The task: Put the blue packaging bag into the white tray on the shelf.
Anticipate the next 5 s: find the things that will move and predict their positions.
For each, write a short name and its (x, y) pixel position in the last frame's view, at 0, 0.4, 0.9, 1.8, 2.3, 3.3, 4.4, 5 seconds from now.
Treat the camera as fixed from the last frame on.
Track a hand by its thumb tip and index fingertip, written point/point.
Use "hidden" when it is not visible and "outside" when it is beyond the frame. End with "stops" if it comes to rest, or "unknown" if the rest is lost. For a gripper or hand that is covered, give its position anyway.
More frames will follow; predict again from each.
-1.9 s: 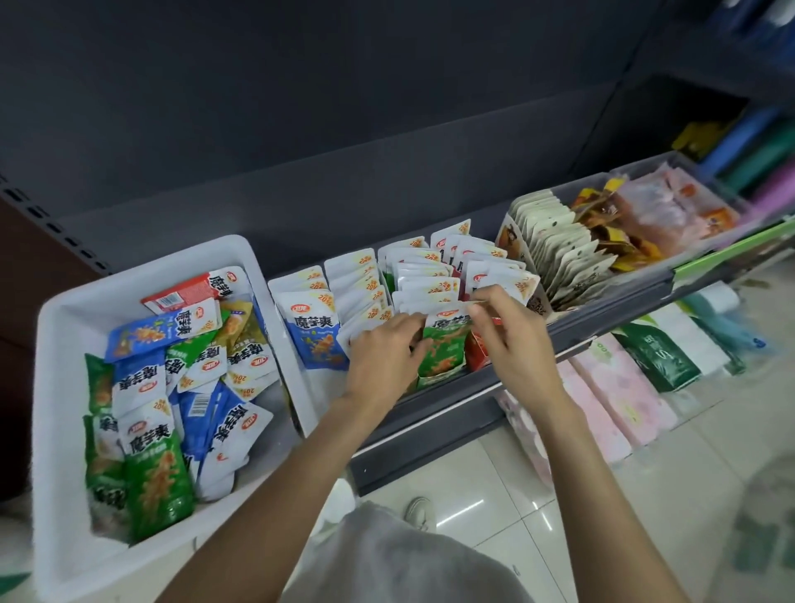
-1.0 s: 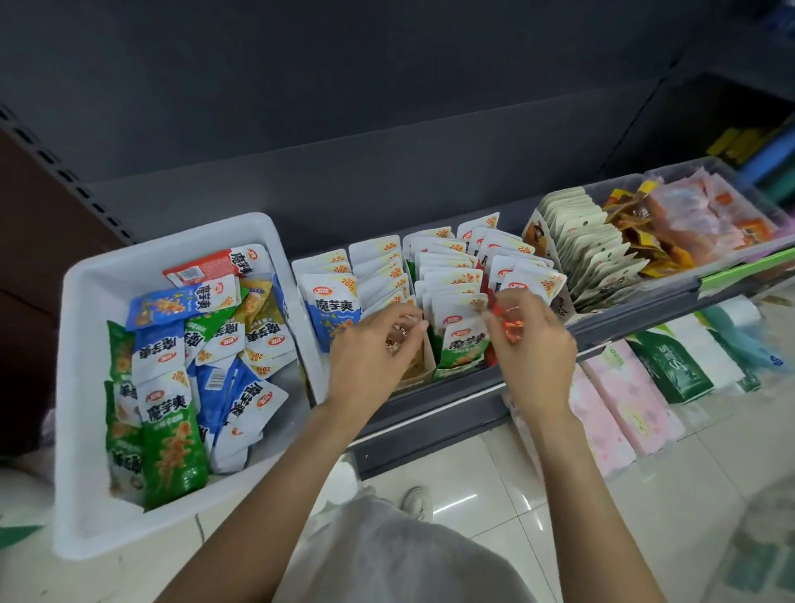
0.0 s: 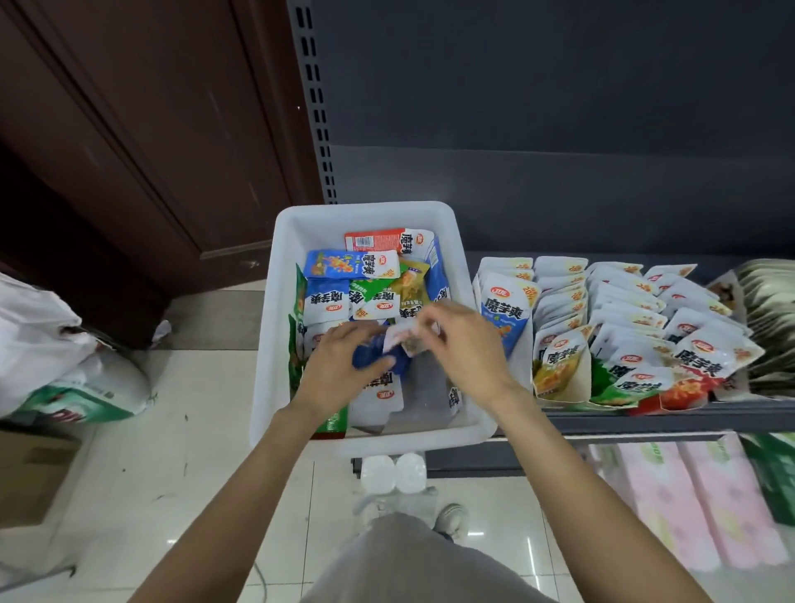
blue snack packet: (388, 344) (474, 322) (541, 295) (515, 331) stops
blue snack packet: (379, 392) (379, 392) (380, 384) (382, 370) (410, 351) (525, 290) (506, 326) (506, 326)
left hand: (390, 356)/(384, 328) (444, 327)/(447, 325) (502, 306)/(492, 301) (369, 376)/(366, 337) (387, 371)/(382, 311) (510, 286)/(508, 286) (387, 344)/(383, 327) (363, 388)/(363, 343)
right hand: (414, 323)/(418, 327) (511, 274)/(510, 283) (566, 266)/(565, 269) (397, 364)/(398, 344) (425, 326)/(415, 314) (570, 274)/(574, 294) (452, 326)/(441, 317) (388, 387)/(390, 393)

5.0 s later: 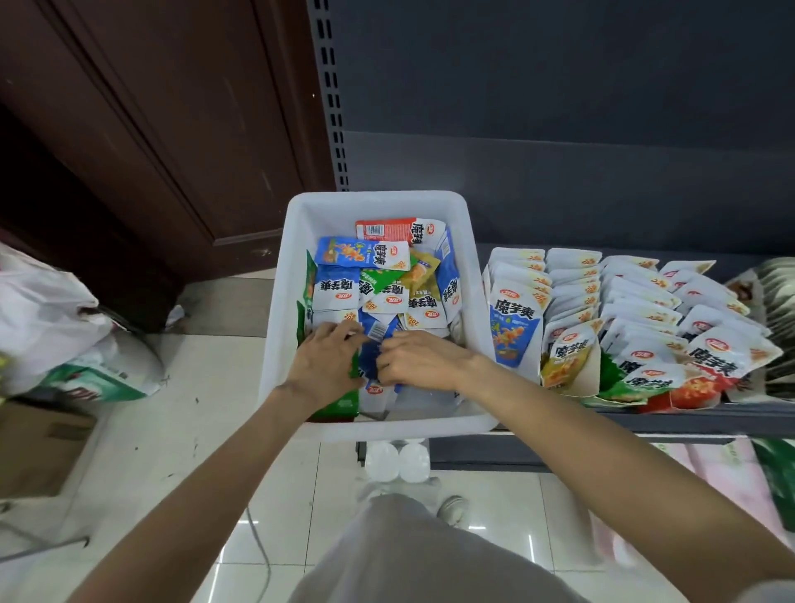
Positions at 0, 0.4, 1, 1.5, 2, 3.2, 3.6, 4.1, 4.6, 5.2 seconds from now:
blue snack packet: (375, 379) (376, 372) (435, 311) (570, 276) (536, 315) (533, 334) (533, 334) (533, 334) (533, 334) hidden
blue snack packet: hidden hidden (386, 384) (386, 384) hidden (378, 375) (418, 305) (489, 304) (538, 305) (517, 325)
left hand: (369, 376)/(371, 331) (357, 370)/(367, 327) (370, 286)/(390, 287) (518, 304)/(516, 289) (495, 320)/(483, 307) (360, 376)/(369, 331) (354, 312)/(364, 305) (467, 325)/(467, 302) (510, 309)/(504, 293) (424, 305)/(425, 298)
right hand: (394, 376)/(396, 381) (388, 375)/(391, 379) (465, 280)/(476, 283) (600, 259)/(607, 231) (554, 284)/(555, 275) (390, 373)/(393, 374) (439, 276)/(439, 281) (507, 277)/(522, 245) (566, 285)/(573, 271) (503, 307)/(500, 291)

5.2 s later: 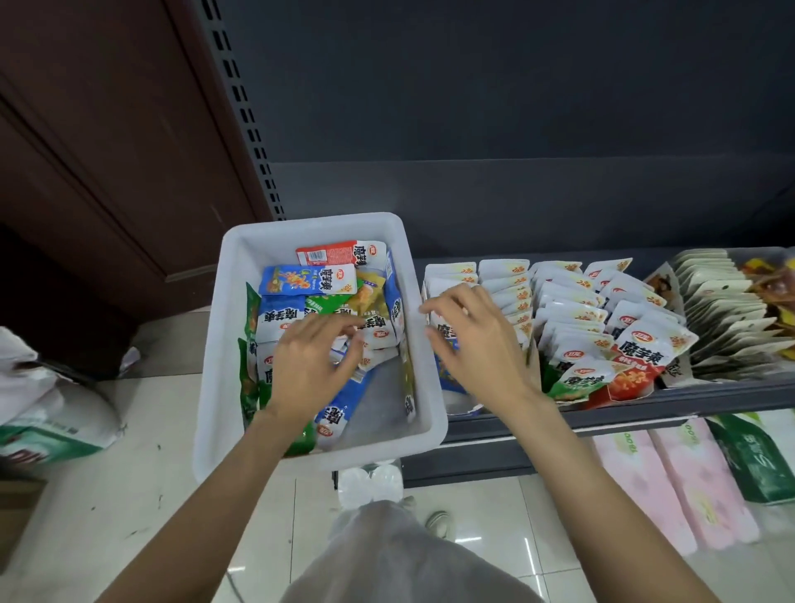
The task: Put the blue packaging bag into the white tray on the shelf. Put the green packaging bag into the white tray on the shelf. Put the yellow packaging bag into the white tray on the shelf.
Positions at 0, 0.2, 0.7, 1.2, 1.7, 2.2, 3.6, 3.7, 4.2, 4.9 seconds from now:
green snack packet: (296, 433) (296, 433) (283, 415) (320, 341) (529, 333) (686, 396) (570, 383) stops
yellow snack packet: (360, 298) (360, 298) (360, 298) (360, 298) (360, 298) (360, 298) (360, 298) (360, 298) (353, 303) (349, 316)
left hand: (358, 330)/(360, 321) (323, 381)/(315, 350) (307, 376)/(290, 340) (306, 329)/(302, 296) (526, 372)/(541, 352) (574, 369)/(576, 347) (337, 355)/(336, 345) (309, 366)/(311, 344) (326, 353)/(315, 317) (344, 323)/(345, 298)
right hand: (433, 324)/(429, 308) (370, 357)/(364, 347) (316, 362)/(314, 337) (341, 330)/(362, 295) (568, 320)/(581, 300) (729, 393)/(728, 387) (437, 351)/(427, 345) (378, 356)/(368, 341) (357, 328)/(346, 332) (431, 269)/(428, 260)

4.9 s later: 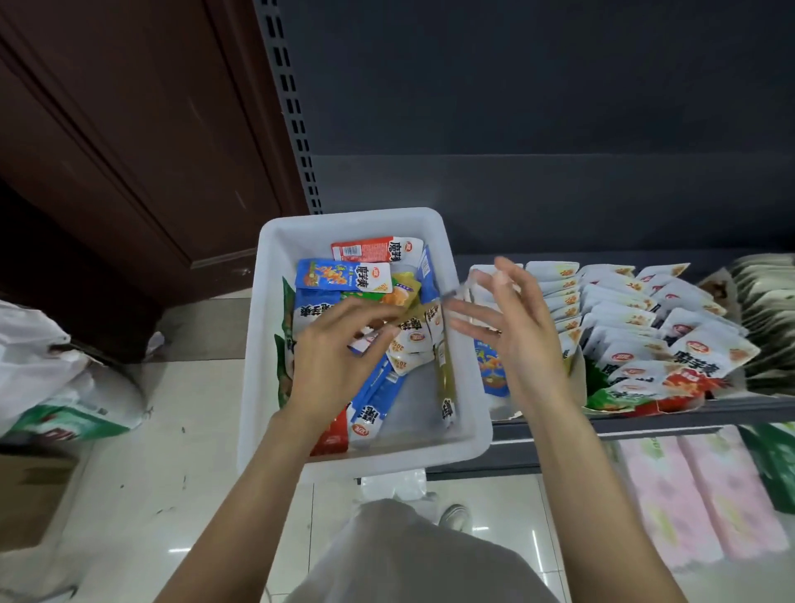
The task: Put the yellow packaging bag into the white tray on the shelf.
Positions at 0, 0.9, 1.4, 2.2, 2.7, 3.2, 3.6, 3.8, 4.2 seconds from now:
yellow snack packet: (400, 320) (602, 357) (557, 375) (557, 375) (557, 375) (557, 375) (557, 375) (557, 375) hidden
yellow snack packet: hidden (425, 326) (425, 326) (386, 316) (383, 330) (414, 337) (559, 337) (610, 337) (572, 378)
left hand: (395, 327)/(398, 301) (532, 348)/(539, 335) (531, 323)/(534, 316) (361, 361)/(357, 321) (330, 321)/(312, 296) (410, 355)/(411, 313) (519, 359)/(533, 339) (566, 358)/(566, 342) (552, 354)/(555, 339)
right hand: (493, 275)/(486, 264) (629, 341)/(615, 322) (604, 329)/(605, 312) (394, 349)/(381, 309) (403, 299)/(402, 304) (454, 306)/(463, 288) (578, 317)/(601, 298) (628, 320)/(645, 300) (587, 356)/(586, 345)

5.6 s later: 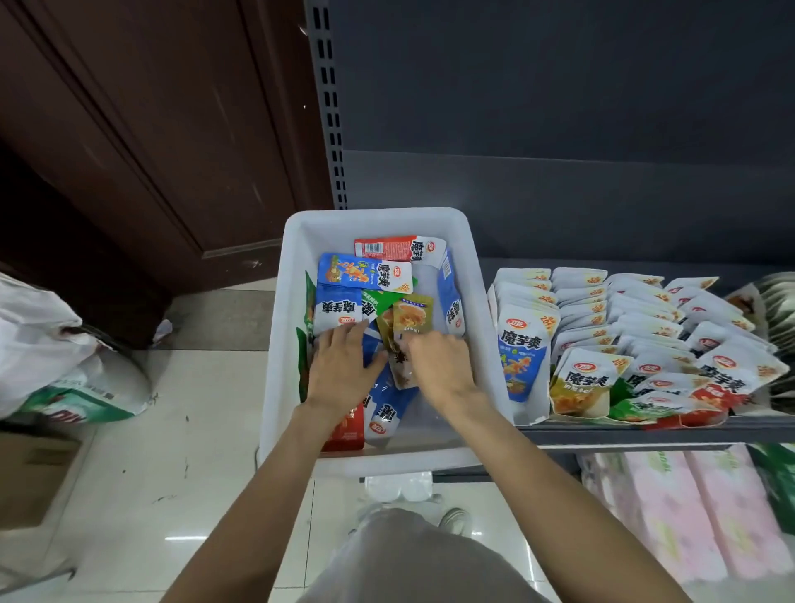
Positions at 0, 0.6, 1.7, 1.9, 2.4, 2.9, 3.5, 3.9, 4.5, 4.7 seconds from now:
yellow snack packet: (407, 333) (463, 342) (646, 385) (620, 381) (613, 385) (606, 384) (618, 392) stops
yellow snack packet: hidden hidden (457, 345) (457, 345) (457, 345) (457, 345) (457, 345) (409, 335) (476, 340) (549, 342)
left hand: (384, 346)/(363, 312) (466, 330)/(459, 328) (568, 385)/(575, 376) (578, 376)/(567, 376) (576, 379)/(560, 380) (569, 369)/(557, 364) (491, 336)/(488, 329) (380, 365)/(372, 325) (443, 353)/(447, 283) (493, 347)/(491, 322)
right hand: (414, 341)/(407, 336) (513, 297)/(504, 308) (676, 346)/(666, 355) (647, 345)/(638, 352) (633, 349)/(626, 354) (619, 354)/(625, 345) (609, 341)/(606, 322) (408, 350)/(417, 337) (469, 358)/(459, 283) (548, 349)/(574, 254)

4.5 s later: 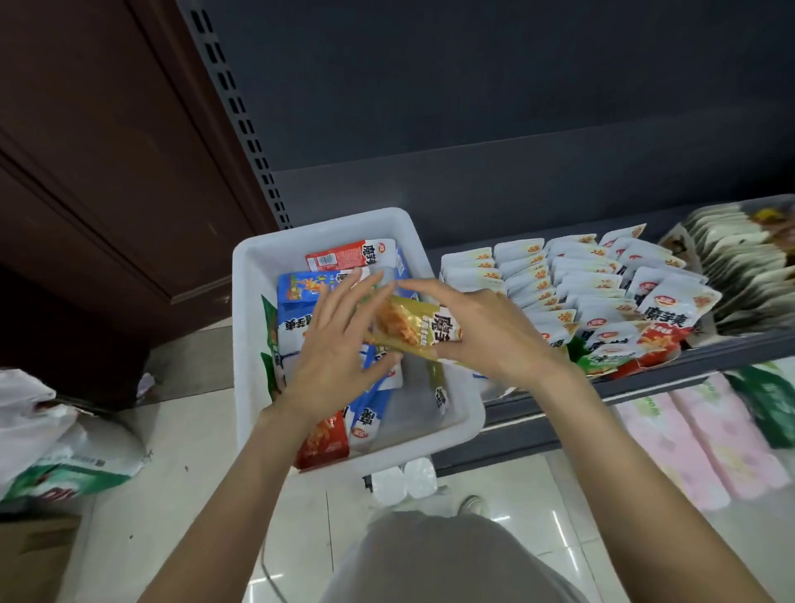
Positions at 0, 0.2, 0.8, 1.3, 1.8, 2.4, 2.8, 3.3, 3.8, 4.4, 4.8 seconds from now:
yellow snack packet: (416, 327) (481, 315) (559, 354) (546, 357) (551, 346) (551, 346) (551, 346) (551, 346) hidden hidden hidden
yellow snack packet: hidden hidden (383, 338) (383, 338) (383, 338) (379, 346) (365, 331) (437, 292) (579, 344) (557, 359) (570, 355)
left hand: (399, 347)/(387, 280) (440, 331)/(436, 307) (536, 349)/(524, 334) (526, 341)/(513, 329) (345, 371)/(342, 345) (366, 386)/(350, 344) (365, 384)/(352, 344) (416, 318)/(414, 296) (544, 352)/(545, 339) (542, 351)/(528, 343) (385, 348)/(382, 351)
right hand: (420, 346)/(395, 277) (486, 321)/(487, 230) (566, 336)/(567, 323) (543, 337)/(555, 320) (408, 356)/(400, 339) (382, 359)/(349, 320) (370, 302)/(368, 311) (430, 298)/(456, 262) (597, 327)/(627, 306) (570, 342)/(571, 335) (442, 346)/(434, 326)

